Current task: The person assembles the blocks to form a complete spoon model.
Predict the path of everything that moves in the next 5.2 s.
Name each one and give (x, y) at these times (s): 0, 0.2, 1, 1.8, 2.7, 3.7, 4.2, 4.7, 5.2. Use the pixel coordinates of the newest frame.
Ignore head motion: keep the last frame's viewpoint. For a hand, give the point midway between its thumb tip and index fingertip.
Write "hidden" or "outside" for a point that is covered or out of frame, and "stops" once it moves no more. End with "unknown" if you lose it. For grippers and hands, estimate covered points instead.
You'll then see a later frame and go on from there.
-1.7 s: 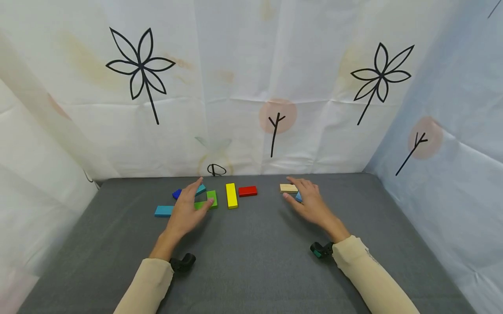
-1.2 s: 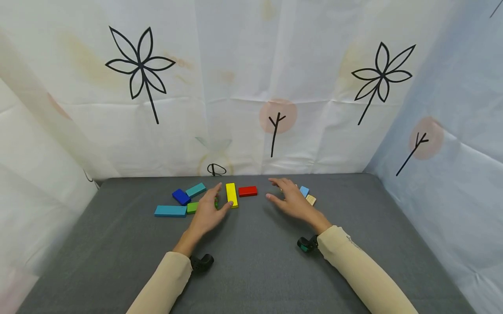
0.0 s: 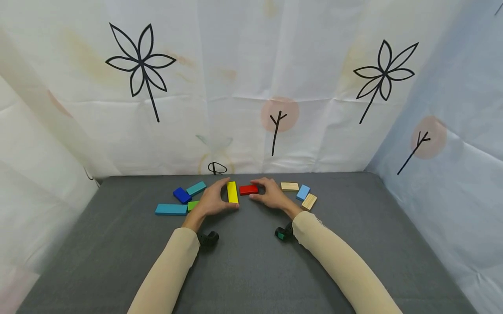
long yellow block: (233, 194) (232, 194) (236, 194) (253, 217) (252, 220) stops
red block: (249, 189) (249, 189) (249, 189) (249, 189) (249, 189) (249, 189) (251, 190) (255, 192) (255, 200)
left hand: (232, 192) (233, 193) (236, 194) (254, 218) stops
right hand: (249, 190) (249, 189) (250, 190) (251, 190) (251, 190) (251, 190) (253, 190) (256, 193) (257, 201)

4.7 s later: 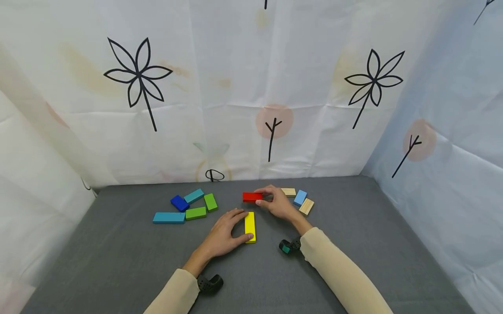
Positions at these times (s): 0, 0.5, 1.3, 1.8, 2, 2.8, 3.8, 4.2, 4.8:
red block: (252, 197) (253, 206) stops
right hand: (253, 198) (254, 207) (250, 208) (251, 208) (251, 208) (267, 201) (306, 206) (307, 208) (301, 207)

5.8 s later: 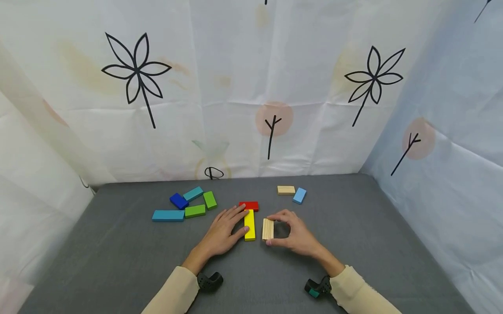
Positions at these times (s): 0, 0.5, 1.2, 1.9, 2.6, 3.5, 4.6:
natural wood block: (268, 229) (259, 239) (252, 246) stops
right hand: (265, 233) (255, 241) (249, 247) stops

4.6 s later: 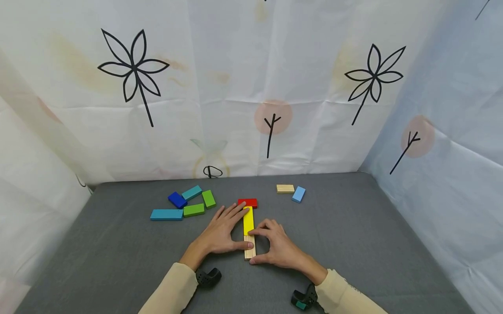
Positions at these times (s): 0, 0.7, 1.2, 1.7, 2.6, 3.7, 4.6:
light blue block: (299, 194) (299, 194) (299, 194) (298, 194) (287, 200) (260, 245) (252, 265)
right hand: (246, 249) (264, 226) (294, 191) (297, 193) (286, 201) (256, 247) (247, 268)

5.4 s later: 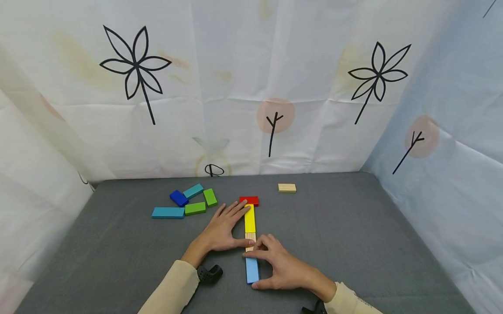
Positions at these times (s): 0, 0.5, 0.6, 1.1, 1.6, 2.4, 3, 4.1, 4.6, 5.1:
right hand: (245, 273) (244, 275) (244, 274) (246, 274) (247, 272) (253, 259) (256, 232) (248, 231) stops

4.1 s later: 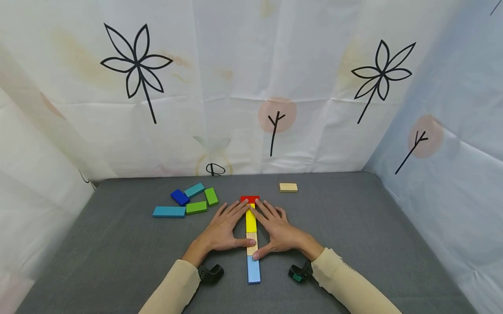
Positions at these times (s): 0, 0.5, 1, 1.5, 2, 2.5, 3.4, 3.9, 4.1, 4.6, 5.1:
long teal block: (169, 212) (169, 212) (169, 212) (169, 212) (169, 212) (169, 212) (169, 212) (196, 200) (211, 198) (240, 188) (249, 190)

